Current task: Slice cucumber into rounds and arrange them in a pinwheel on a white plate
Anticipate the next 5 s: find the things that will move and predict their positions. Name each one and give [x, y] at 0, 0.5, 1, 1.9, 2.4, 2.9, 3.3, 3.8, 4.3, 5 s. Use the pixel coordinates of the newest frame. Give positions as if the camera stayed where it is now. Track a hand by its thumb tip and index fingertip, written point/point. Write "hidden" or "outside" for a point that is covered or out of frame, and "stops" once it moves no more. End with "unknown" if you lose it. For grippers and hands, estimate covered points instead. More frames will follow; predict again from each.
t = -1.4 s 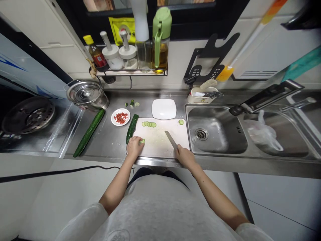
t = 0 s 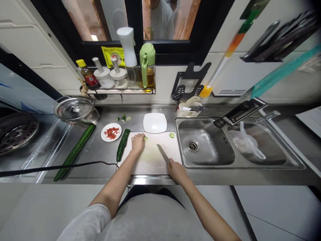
kitchen knife: [165, 157] [164, 156] [159, 158] [154, 163] [154, 163] [155, 165] [158, 167] [167, 157] stops
cucumber slice: [146, 139] [146, 152] [145, 154] [145, 154] [145, 154] [145, 154] [146, 154] [146, 155] [138, 159] [134, 157]
left hand: [144, 139]/[146, 138] [142, 151]/[144, 150] [141, 152]/[142, 151] [142, 152]/[142, 151] [142, 152]/[142, 151] [142, 153]/[142, 151] [143, 154]/[142, 151] [143, 154]/[144, 154] [134, 159]/[133, 157] [130, 157]/[131, 157]
right hand: [170, 164]/[169, 164] [169, 163]/[169, 163] [165, 165]/[165, 165] [161, 169]/[160, 168] [161, 169]/[159, 168] [162, 172]/[161, 170] [166, 177]/[164, 175] [170, 164]/[172, 163] stops

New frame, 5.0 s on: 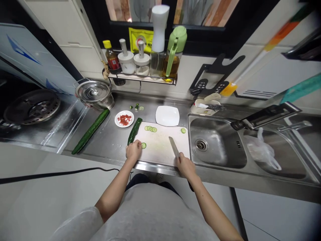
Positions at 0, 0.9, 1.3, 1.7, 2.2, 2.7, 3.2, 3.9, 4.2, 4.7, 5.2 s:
kitchen knife: [176, 150] [176, 149] [176, 149] [175, 149] [171, 149] [164, 152] [163, 152] [164, 152] [164, 152] [163, 151] [166, 154]
cucumber slice: [154, 130] [156, 129] [156, 130] [158, 139] [156, 144] stops
left hand: [140, 145]/[141, 145] [154, 130]/[155, 127] [154, 129]/[155, 129] [156, 138]/[156, 137] [152, 142]/[154, 141] stops
right hand: [178, 157]/[179, 158] [179, 157]/[179, 157] [179, 158]/[178, 157] [179, 157]/[178, 157] [176, 156]/[176, 156] [169, 159]/[169, 159] [169, 159]/[168, 159] [171, 159]/[169, 158] [171, 159]/[169, 157] [173, 159]/[169, 157] [175, 163]/[172, 160]

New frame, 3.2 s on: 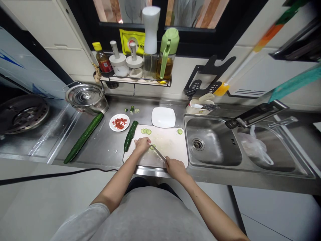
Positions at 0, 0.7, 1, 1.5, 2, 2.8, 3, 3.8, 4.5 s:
kitchen knife: [161, 155] [161, 154] [162, 155] [161, 154] [164, 156] [170, 156] [171, 154] [170, 152] [169, 152]
cucumber slice: [152, 147] [152, 147] [153, 147] [153, 147] [153, 147] [147, 146] [140, 147] [141, 148] [142, 150]
cucumber slice: [149, 132] [149, 132] [149, 132] [149, 132] [149, 132] [149, 132] [149, 132] [149, 132] [154, 139]
left hand: [150, 145]/[150, 143] [150, 145]/[152, 144] [150, 145]/[152, 144] [150, 145]/[152, 144] [150, 146]/[151, 144] [143, 146]/[144, 145] [136, 147]/[136, 145] [145, 137]/[145, 132] [151, 138]/[152, 136]
right hand: [167, 162]/[167, 162] [169, 162]/[167, 160] [169, 162]/[167, 160] [171, 162]/[167, 160] [174, 165]/[170, 163] [174, 164]/[174, 164] [175, 162]/[175, 161] stops

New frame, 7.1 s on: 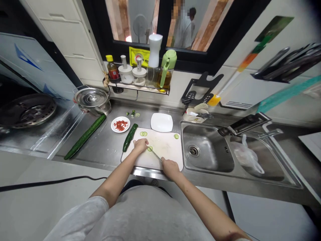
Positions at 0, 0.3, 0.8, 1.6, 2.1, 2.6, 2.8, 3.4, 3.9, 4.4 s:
kitchen knife: [157, 156] [158, 157] [160, 160] [166, 155] [166, 154] [165, 154] [165, 154] [166, 155] [165, 155] [158, 156]
cucumber slice: [150, 149] [150, 148] [150, 148] [142, 145] [139, 150] [139, 150] [139, 150] hidden hidden hidden
cucumber slice: [145, 134] [145, 134] [145, 134] [145, 134] [145, 134] [145, 134] [146, 133] [151, 146] stops
left hand: [147, 147]/[147, 144] [147, 147]/[147, 144] [147, 146]/[147, 145] [140, 146]/[140, 144] [135, 150]/[136, 149] [142, 136]/[143, 132] [145, 133]/[145, 131] [149, 146]/[149, 144] stops
right hand: [167, 165]/[163, 162] [167, 166]/[164, 163] [168, 168]/[166, 166] [171, 162]/[171, 163] [170, 162]/[169, 162] [170, 162]/[170, 163] [170, 162]/[169, 163] [170, 163]/[169, 163] [170, 163]/[169, 163] [164, 162]/[163, 162]

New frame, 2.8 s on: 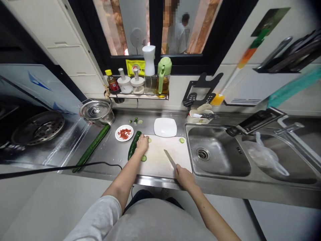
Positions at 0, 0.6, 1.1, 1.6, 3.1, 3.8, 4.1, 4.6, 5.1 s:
kitchen knife: [172, 161] [172, 162] [171, 161] [164, 163] [165, 162] [173, 165] [172, 158] stops
cucumber slice: [149, 140] [156, 153] [156, 154] [155, 155] [155, 154] [156, 154] [156, 154] [154, 156] [144, 158]
left hand: [148, 140]/[149, 138] [154, 153]/[153, 151] [152, 153]/[153, 151] [152, 153]/[152, 151] [153, 153]/[153, 152] [152, 153]/[153, 152] [154, 154]/[153, 152] [150, 155]/[151, 154] [139, 158]/[141, 156]
right hand: [177, 170]/[177, 170] [177, 170]/[176, 170] [177, 170]/[176, 170] [171, 170]/[170, 170] [175, 170]/[172, 168] [178, 172]/[178, 173] [176, 166]/[177, 165] stops

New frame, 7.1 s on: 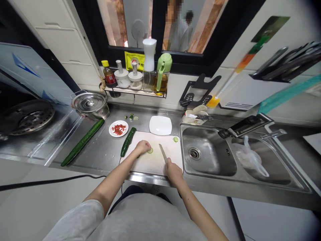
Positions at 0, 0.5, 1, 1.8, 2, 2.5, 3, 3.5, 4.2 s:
kitchen knife: [164, 155] [161, 159] [156, 161] [156, 161] [155, 161] [155, 161] [154, 161] [155, 161] [158, 167]
right hand: [169, 165]/[168, 163] [166, 168]/[165, 166] [162, 170]/[161, 168] [164, 170]/[161, 167] [162, 171]/[160, 168] [163, 170]/[160, 168] [163, 170]/[160, 167] [162, 170]/[160, 168] [166, 177]/[164, 176]

